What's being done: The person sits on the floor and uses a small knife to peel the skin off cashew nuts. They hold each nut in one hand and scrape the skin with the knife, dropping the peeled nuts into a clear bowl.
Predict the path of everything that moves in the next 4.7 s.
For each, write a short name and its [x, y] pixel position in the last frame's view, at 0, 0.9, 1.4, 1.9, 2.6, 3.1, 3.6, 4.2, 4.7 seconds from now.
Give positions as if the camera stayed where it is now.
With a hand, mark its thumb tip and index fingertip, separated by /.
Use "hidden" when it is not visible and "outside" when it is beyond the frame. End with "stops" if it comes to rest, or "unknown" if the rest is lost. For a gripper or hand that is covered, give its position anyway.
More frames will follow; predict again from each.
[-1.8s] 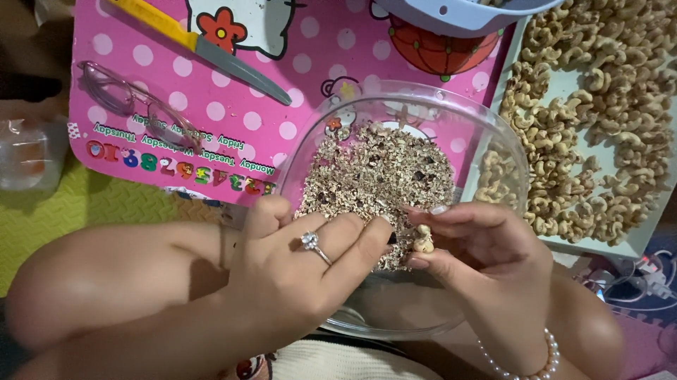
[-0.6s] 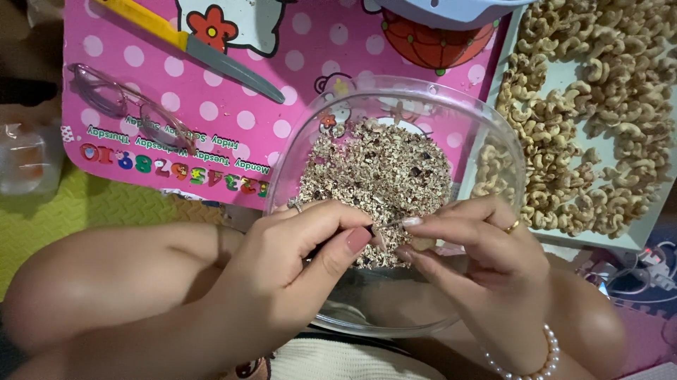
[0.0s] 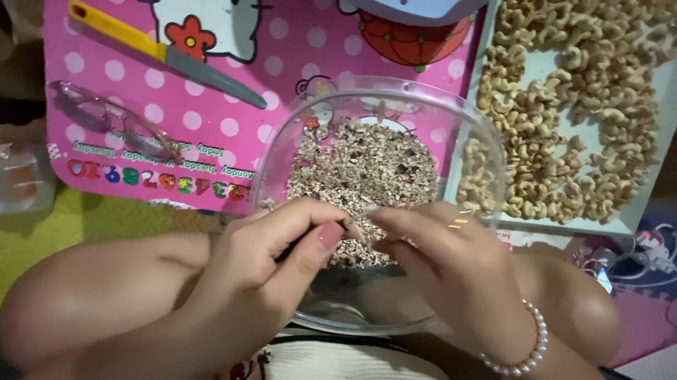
small black-handled knife: [343, 225] [341, 226] [349, 240] [365, 237] [405, 257] [396, 264] [392, 244] [387, 252] [384, 271]
cashew nut: hidden hidden hidden [531, 138] [453, 236] [430, 248] [421, 235] [411, 236] [407, 251]
left hand: [334, 230]/[352, 228] [330, 239]/[345, 224] [337, 254]/[351, 240] [357, 250]/[370, 232] [399, 263]/[405, 248] [389, 270]/[390, 255] [380, 246]/[385, 233] [383, 259]/[383, 246] [378, 277]/[374, 255]
right hand: [385, 245]/[376, 214] [621, 64]/[624, 53] [564, 88]/[570, 78] [536, 144]/[556, 128] [445, 257]/[484, 210] [434, 264]/[467, 224] [418, 257]/[446, 215] [412, 261]/[416, 225] [410, 266]/[410, 235]

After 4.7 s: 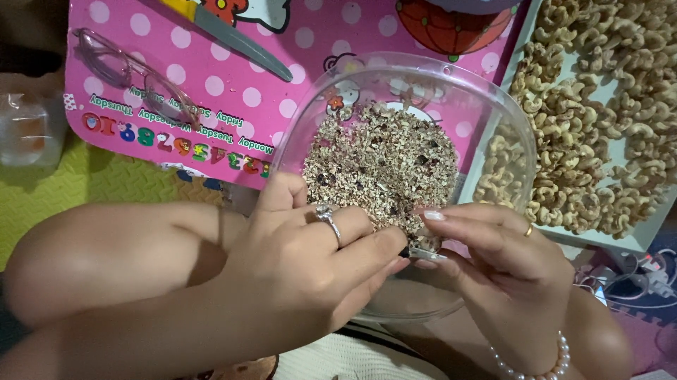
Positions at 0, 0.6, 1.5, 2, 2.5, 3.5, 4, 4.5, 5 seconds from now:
small black-handled knife: [406, 251] [418, 239] [413, 232] [416, 224] [413, 214] [414, 217] [412, 228] [413, 228] [410, 222]
cashew nut: [427, 236] [435, 228] [430, 222] stops
left hand: [399, 256]/[398, 234] [414, 239]/[413, 214] [408, 233]/[403, 212] [405, 217]/[401, 208] [394, 213]/[401, 198] [402, 218]/[405, 205] [407, 226]/[400, 213] [404, 224]/[401, 210] [401, 216]/[401, 206]
right hand: [428, 252]/[433, 220] [427, 250]/[442, 211] [426, 242]/[442, 211] [428, 233]/[444, 205] [423, 227]/[438, 202] [426, 240]/[447, 205] [429, 235]/[437, 202] stops

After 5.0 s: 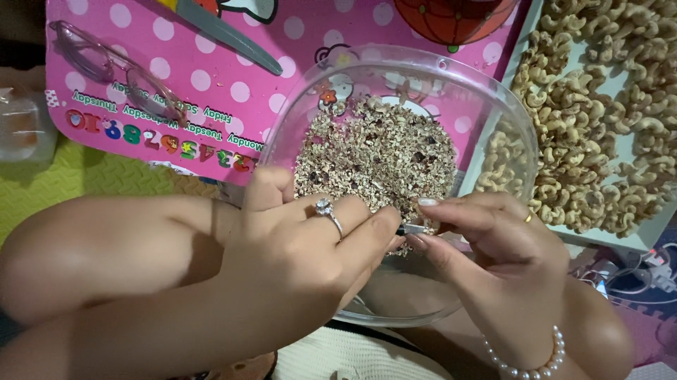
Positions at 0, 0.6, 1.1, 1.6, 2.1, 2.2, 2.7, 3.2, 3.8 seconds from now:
small black-handled knife: [401, 229] [402, 225] [402, 220] [400, 212] [400, 213] [402, 215] [402, 213] [392, 189] [418, 240]
cashew nut: [426, 222] [428, 217] [433, 213] [429, 205] [434, 205] [432, 207] [433, 207] [434, 199] [445, 233]
left hand: [391, 223]/[391, 212] [393, 226]/[389, 214] [399, 224]/[395, 204] [403, 215]/[392, 198] [398, 218]/[395, 203] [397, 220]/[395, 207] [403, 217]/[391, 207] [396, 195]/[387, 178] [406, 241]/[407, 223]
right hand: [417, 238]/[428, 209] [418, 235]/[440, 203] [420, 233]/[487, 221] [417, 220]/[485, 217] [426, 223]/[485, 208] [425, 227]/[482, 211] [421, 224]/[483, 218] [419, 220]/[459, 190] [418, 256]/[437, 213]

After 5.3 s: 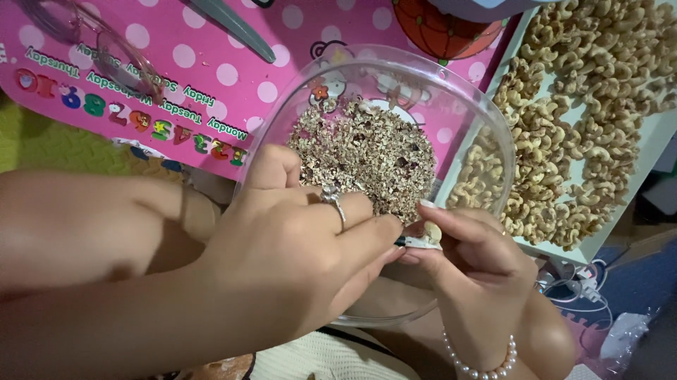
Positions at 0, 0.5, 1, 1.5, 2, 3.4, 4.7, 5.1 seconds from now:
small black-handled knife: [401, 241] [400, 229] [400, 234] [400, 236] [405, 233] [384, 245] [386, 241] [408, 248]
cashew nut: [431, 233] [423, 232] [437, 232] [435, 233] [436, 233] hidden [441, 235] [446, 244]
left hand: [395, 240]/[383, 230] [372, 214]/[386, 203] [392, 231]/[380, 220] [393, 235]/[384, 224] [397, 226]/[388, 217] [391, 230]/[381, 238] [420, 260]/[407, 231] [409, 250]/[378, 246]
right hand: [403, 247]/[429, 208] [399, 245]/[422, 207] [409, 244]/[431, 212] [408, 247]/[430, 212] [408, 247]/[432, 214] [398, 246]/[418, 209] [426, 251]/[447, 215] [427, 267]/[454, 224]

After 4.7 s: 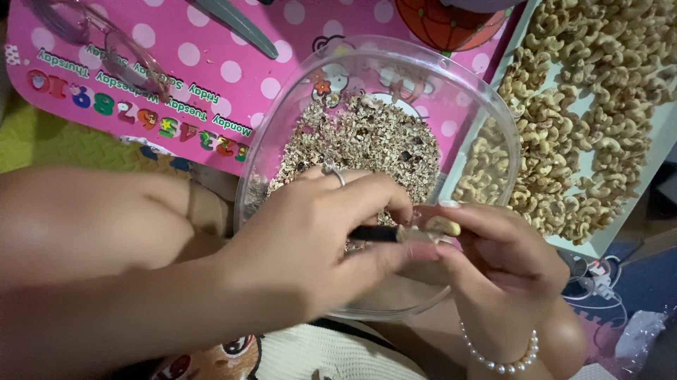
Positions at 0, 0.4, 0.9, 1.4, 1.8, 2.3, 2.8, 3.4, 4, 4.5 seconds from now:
small black-handled knife: [386, 233] [409, 240] [402, 239] [403, 234] [406, 229] [405, 237] stops
left hand: [419, 251]/[408, 224] [410, 242]/[378, 239] [406, 240]/[366, 240] [413, 235]/[360, 235] [416, 233]/[371, 220] [408, 232]/[368, 235] [411, 232]/[362, 239] [407, 239]/[368, 240] [411, 238]/[373, 230] [416, 245]/[370, 227]
right hand: [429, 244]/[449, 208] [430, 261]/[456, 217] [424, 253]/[443, 216] [419, 242]/[443, 205] [417, 236]/[447, 200] [424, 257]/[458, 212] [420, 246]/[454, 206] [419, 251]/[457, 211] [420, 247]/[472, 209] [428, 263]/[459, 211]

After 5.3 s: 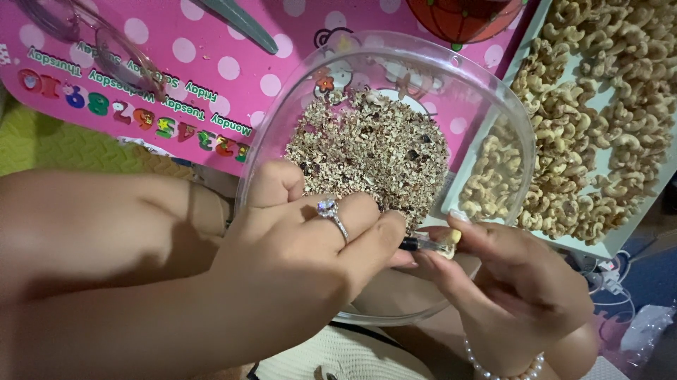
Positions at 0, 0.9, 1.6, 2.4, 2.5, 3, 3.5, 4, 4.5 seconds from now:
small black-handled knife: [410, 244] [412, 236] [409, 237] [410, 236] [410, 236] [409, 240] [407, 233] [408, 236] [405, 227]
left hand: [424, 251]/[389, 215] [415, 232]/[392, 203] [419, 246]/[383, 223] [418, 244]/[386, 220] [417, 241]/[384, 220] [420, 248]/[378, 230] [420, 240]/[374, 232] [420, 240]/[376, 228] [416, 232]/[372, 225]
right hand: [427, 242]/[466, 207] [425, 263]/[453, 214] [433, 258]/[460, 226] [437, 257]/[461, 221] [437, 259]/[459, 219] [439, 258]/[458, 221] [439, 251]/[453, 208] [437, 254]/[454, 216] [437, 256]/[446, 212]

